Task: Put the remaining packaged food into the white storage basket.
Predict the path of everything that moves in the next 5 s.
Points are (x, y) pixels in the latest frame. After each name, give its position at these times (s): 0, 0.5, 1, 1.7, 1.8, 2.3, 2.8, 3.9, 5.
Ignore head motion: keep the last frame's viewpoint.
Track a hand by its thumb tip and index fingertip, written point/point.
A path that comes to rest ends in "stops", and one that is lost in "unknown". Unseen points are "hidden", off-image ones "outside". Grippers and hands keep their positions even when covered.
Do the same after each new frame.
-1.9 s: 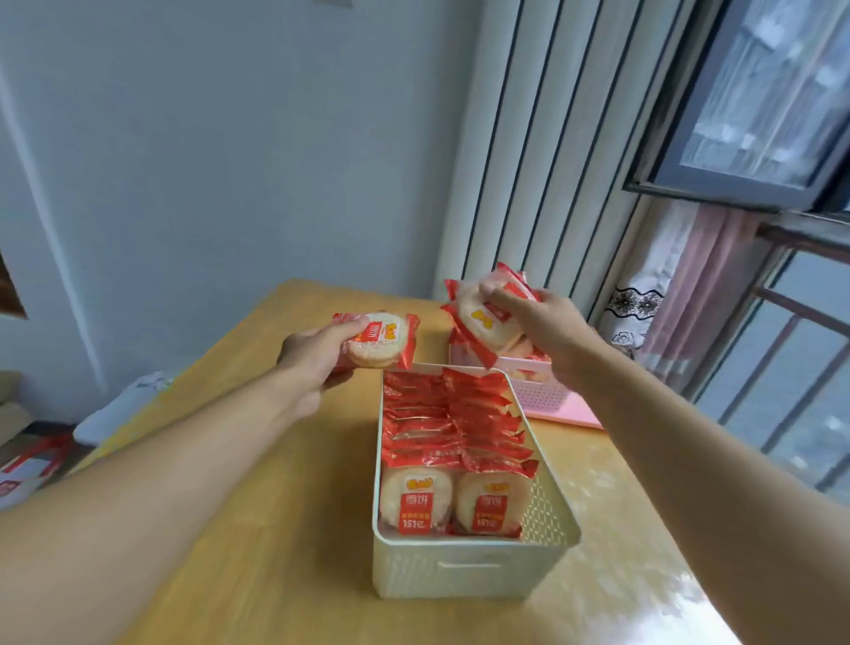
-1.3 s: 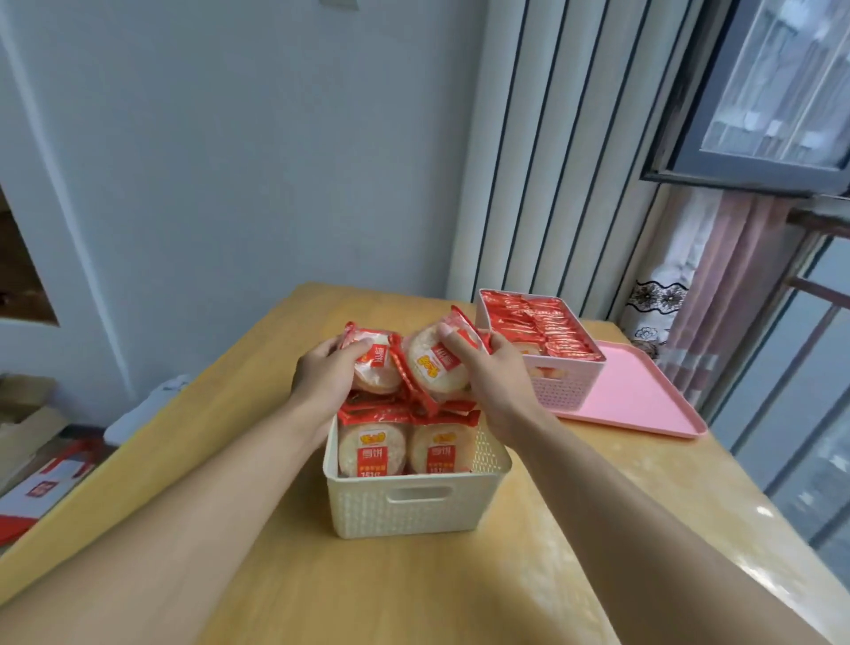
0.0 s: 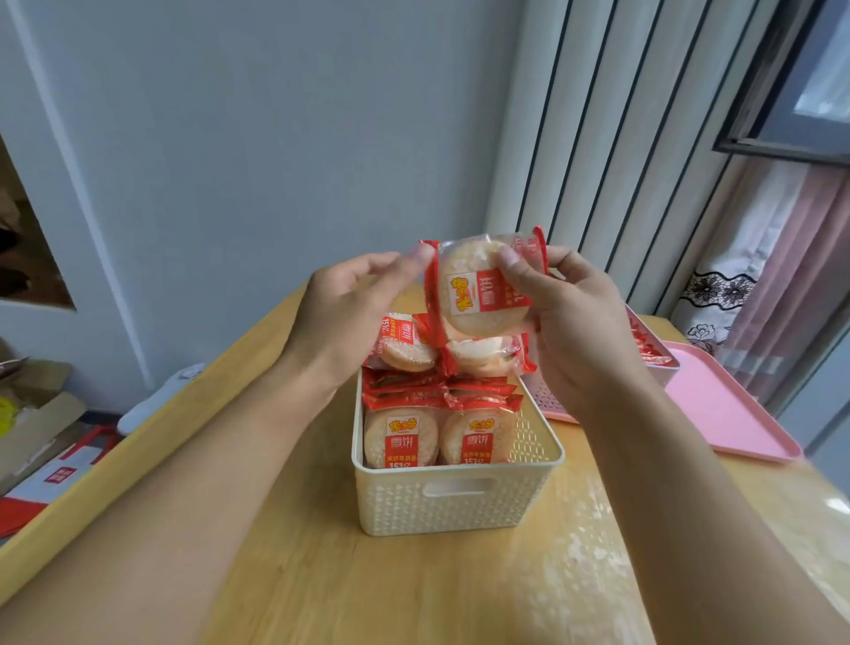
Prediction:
red-edged rice cracker packet: (485, 286) (471, 330) (484, 336) (497, 393) (493, 416) (482, 449) (481, 454) hidden hidden
red-edged rice cracker packet: (402, 339) (402, 339) (404, 340) (406, 342) (408, 342) (415, 334) (470, 307) (490, 445) hidden
red-edged rice cracker packet: (402, 358) (402, 358) (402, 358) (402, 358) (402, 358) (402, 358) (402, 358) (396, 282) (420, 446)
left hand: (428, 250)/(420, 268) (442, 407)/(446, 382) (468, 360)/(436, 339) (435, 329)/(427, 305) (420, 351)/(413, 310) (416, 353)/(409, 313) (468, 332)/(456, 323) (372, 287)/(362, 274) (408, 457)/(441, 339)
right hand: (496, 259)/(502, 263) (460, 331)/(495, 301) (480, 315)/(512, 313) (488, 376)/(486, 334) (479, 399)/(489, 366) (477, 411)/(462, 397) (485, 303)/(499, 301) (434, 353)/(445, 336) (482, 445)/(484, 427)

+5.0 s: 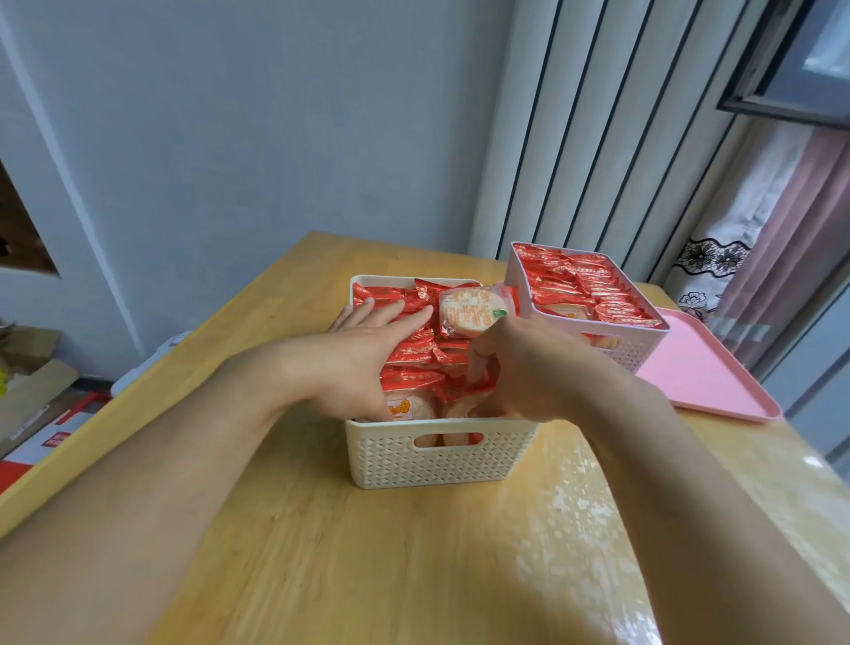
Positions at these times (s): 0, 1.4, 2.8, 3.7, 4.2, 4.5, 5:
red-edged rice cracker packet: (474, 311) (445, 283) (481, 402) hidden hidden hidden hidden
left hand: (398, 416)/(432, 300) (425, 275)/(424, 282) (429, 405)/(430, 308) (427, 425)/(431, 307) (432, 385)/(426, 315) (460, 373)/(427, 315) (372, 317)/(375, 327)
right hand: (471, 403)/(473, 386) (472, 282)/(477, 266) (484, 398)/(471, 376) (427, 368)/(419, 358) (496, 406)/(456, 333) (496, 408)/(467, 375) (519, 364)/(512, 387)

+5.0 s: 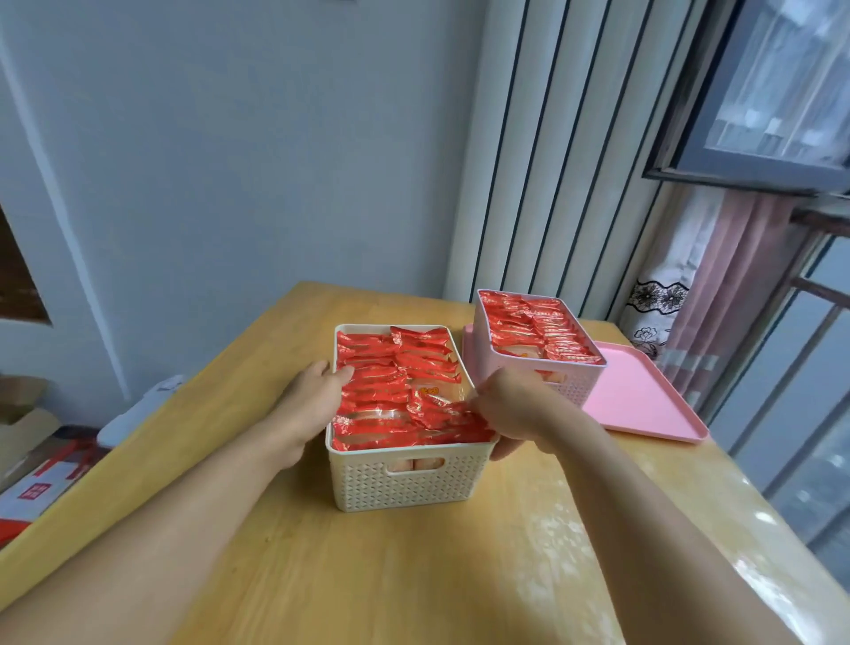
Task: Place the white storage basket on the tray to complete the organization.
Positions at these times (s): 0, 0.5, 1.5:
white perforated storage basket: (405, 436) (428, 372) (689, 370)
left hand: (354, 361)/(357, 369) (349, 359)/(366, 334) (467, 385)/(451, 367)
right hand: (478, 398)/(473, 418) (497, 417)/(474, 401) (774, 369)/(754, 376)

